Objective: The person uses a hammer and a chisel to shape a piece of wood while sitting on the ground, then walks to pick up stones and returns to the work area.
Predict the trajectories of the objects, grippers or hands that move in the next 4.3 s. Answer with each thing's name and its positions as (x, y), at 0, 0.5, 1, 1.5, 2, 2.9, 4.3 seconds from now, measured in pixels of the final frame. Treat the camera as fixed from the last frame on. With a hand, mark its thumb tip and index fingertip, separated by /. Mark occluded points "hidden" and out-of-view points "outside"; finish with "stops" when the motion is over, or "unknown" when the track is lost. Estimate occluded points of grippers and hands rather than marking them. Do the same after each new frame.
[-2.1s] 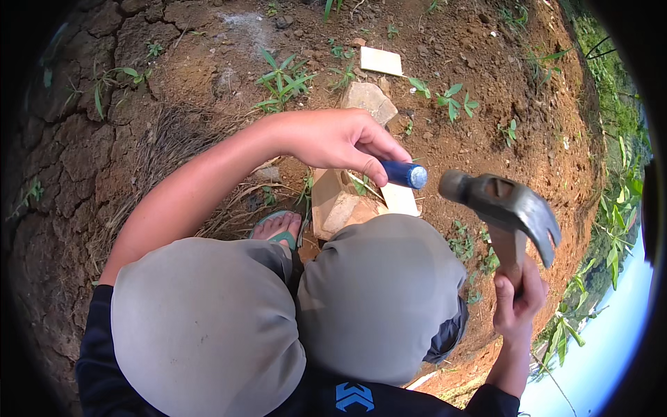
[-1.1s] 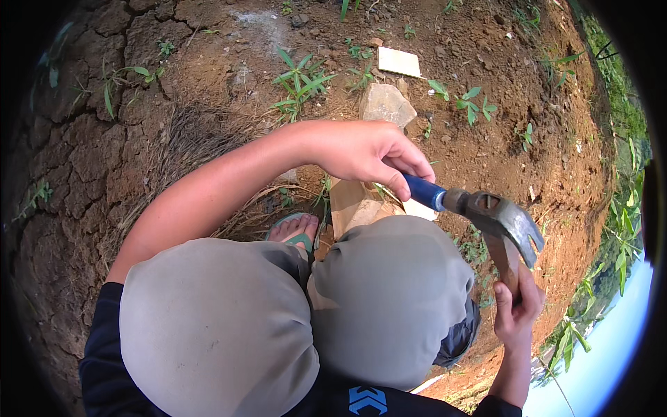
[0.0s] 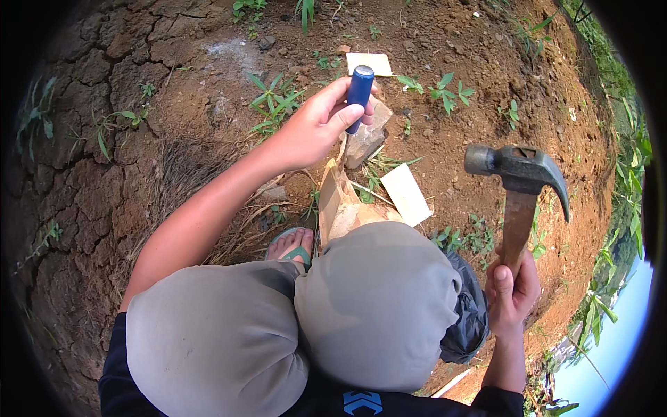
claw hammer with wooden handle: (520, 206) (524, 196) (526, 197) (531, 194) (496, 145) (496, 143) (503, 161)
blue-handled chisel: (354, 115) (360, 119) (387, 129) (386, 134) (390, 134) (393, 134) (397, 145)
left hand: (364, 106)/(375, 93) (357, 101)/(382, 88) (400, 115)/(407, 115) (399, 118)/(410, 128) (403, 120)/(414, 131) (406, 122)/(415, 137) (406, 148)/(410, 159)
right hand: (502, 268)/(503, 249) (504, 257)/(499, 239) (507, 255)/(499, 239) (510, 253)/(504, 235) (527, 218)/(529, 192) (528, 215)/(527, 194) (523, 235)/(522, 214)

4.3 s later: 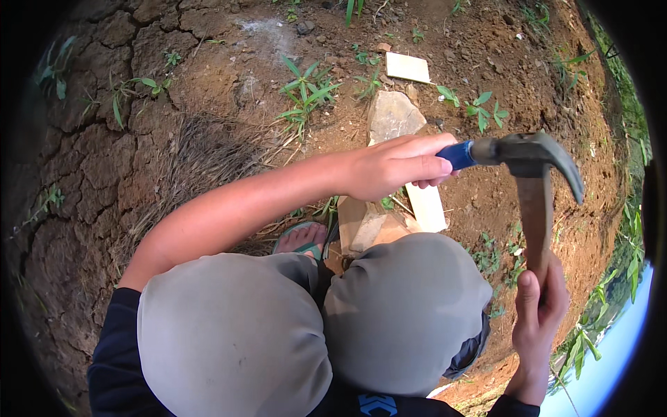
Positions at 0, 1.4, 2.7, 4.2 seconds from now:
claw hammer with wooden handle: (535, 196) (515, 210) (517, 193) (539, 175)
blue-handled chisel: (440, 162) (421, 176) (410, 165) (411, 120)
left hand: (451, 168)/(448, 177) (434, 174)/(450, 190) (426, 153)/(435, 179) (436, 118)/(423, 119)
right hand: (541, 271)/(541, 249) (515, 281)/(522, 260) (515, 264)/(520, 243) (524, 250)/(526, 230)

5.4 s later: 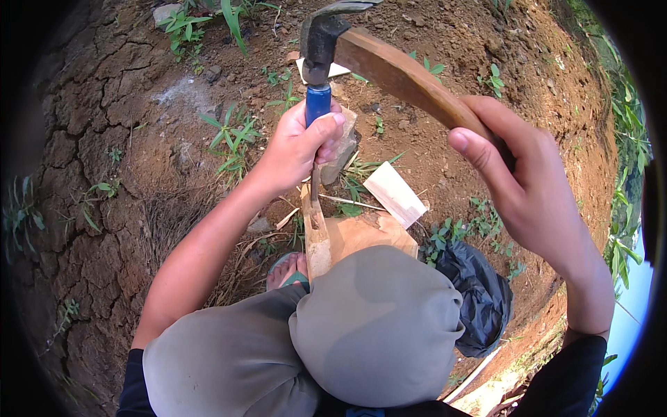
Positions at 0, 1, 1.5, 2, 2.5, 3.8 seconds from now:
claw hammer with wooden handle: (391, 70) (429, 32) (486, 38) (462, 48) (449, 57) (487, 111)
blue-handled chisel: (317, 125) (317, 127) (322, 126) (318, 129) (327, 145) (332, 169)
left hand: (340, 115)/(334, 123) (342, 120)/(335, 127) (347, 119)/(338, 125) (345, 123)/(333, 133) (357, 145)/(348, 148) (367, 178)/(354, 174)
right hand: (458, 141)/(459, 123) (470, 92)/(463, 80) (476, 91)/(470, 89) (467, 100)/(462, 83) (501, 161)/(491, 143) (513, 218)/(505, 197)

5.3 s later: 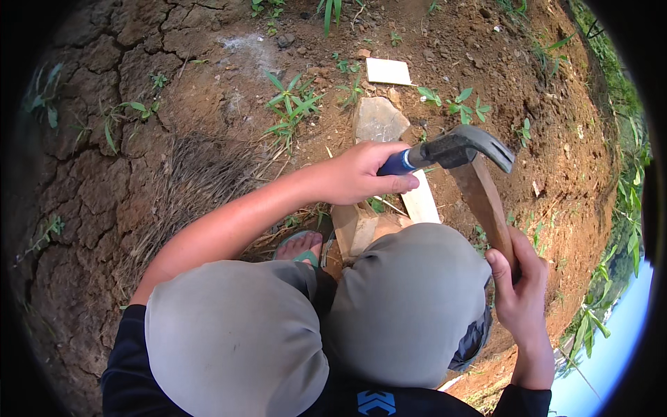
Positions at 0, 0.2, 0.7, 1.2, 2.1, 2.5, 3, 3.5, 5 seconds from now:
claw hammer with wooden handle: (475, 186) (555, 186) (523, 153) (515, 147) (512, 87) (487, 93) (516, 86) (533, 97) (491, 169)
blue-handled chisel: (387, 169) (393, 171) (361, 119) (386, 116) (396, 118) (400, 119) (403, 127) (406, 134) (404, 152)
left hand: (414, 184)/(408, 179) (421, 190)/(410, 183) (390, 118)/(378, 120) (411, 109)/(401, 114) (420, 118)/(411, 121) (425, 121)/(415, 123) (427, 131)/(416, 131) (431, 139)/(419, 137) (430, 167)/(419, 161)
right hand: (493, 252)/(498, 231) (517, 256)/(525, 234) (518, 231)/(520, 211) (515, 215)/(512, 201) (541, 161)/(534, 146) (528, 143)/(519, 144) (538, 154)/(527, 150) (535, 184)/(528, 173) (507, 242)/(513, 221)

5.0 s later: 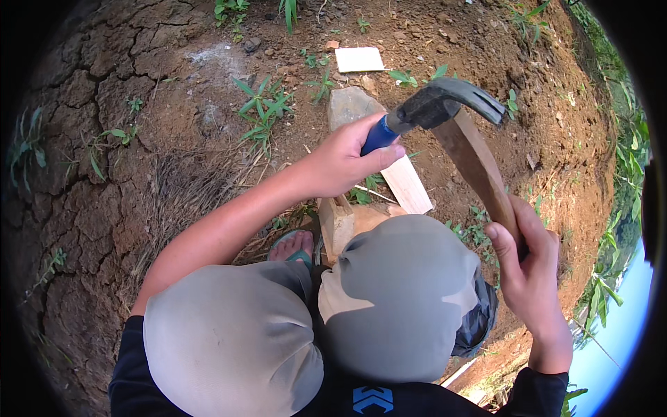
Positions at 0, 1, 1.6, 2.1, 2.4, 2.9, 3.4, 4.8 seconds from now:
claw hammer with wooden handle: (468, 149) (520, 132) (493, 92) (514, 89) (506, 84) (464, 80) (555, 74) (509, 80)
blue-handled chisel: (373, 143) (338, 104) (356, 101) (364, 98) (365, 97) (380, 109) (364, 99) (382, 117)
left hand: (402, 155)/(391, 150) (368, 93)/(357, 99) (382, 86)/(377, 95) (391, 85)/(385, 96) (391, 87)/(388, 93) (405, 106)/(398, 114) (393, 94)/(385, 99) (411, 121)/(401, 124)
right hand: (494, 226)/(499, 203) (518, 217)/(516, 198) (505, 172)/(500, 159) (518, 171)/(510, 157) (524, 168)/(515, 153) (521, 143)/(510, 131) (563, 158)/(545, 149) (540, 174)/(534, 148)

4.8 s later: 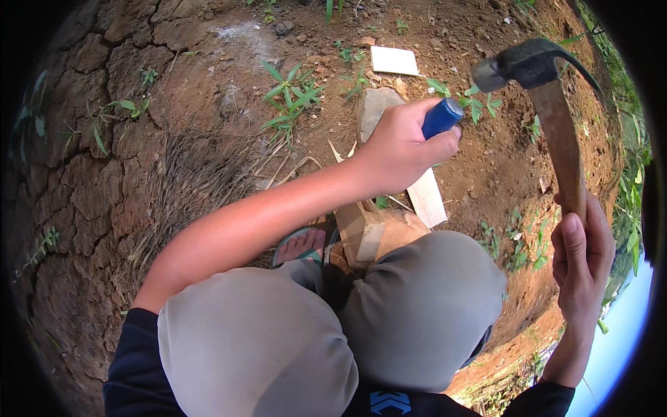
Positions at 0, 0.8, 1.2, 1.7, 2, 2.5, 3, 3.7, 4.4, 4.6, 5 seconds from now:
claw hammer with wooden handle: (555, 117) (593, 161) (591, 167) (608, 202) (567, 203) (537, 203) (530, 216) (542, 176) (572, 147) (548, 139) (533, 138)
blue-handled chisel: (430, 126) (444, 147) (445, 154) (446, 167) (442, 168) (438, 175) (433, 190) (413, 157) (403, 122) (409, 122) (423, 137)
left hand: (460, 137)/(446, 137) (468, 165)/(452, 160) (469, 168)/(450, 164) (471, 185)/(452, 178) (468, 192)/(447, 185) (465, 199)/(447, 190) (460, 215)/(437, 205) (442, 182)/(430, 178) (445, 131)/(429, 134) (445, 131)/(429, 136) (456, 153)/(437, 154)
right hand: (570, 211)/(564, 183) (571, 255)/(565, 230) (570, 258)/(561, 237) (565, 279)/(554, 259) (541, 283)/(542, 263) (531, 284)/(536, 261) (518, 293)/(524, 271) (521, 268)/(522, 245) (555, 249)/(550, 224) (544, 242)/(541, 214) (540, 229)/(536, 209)

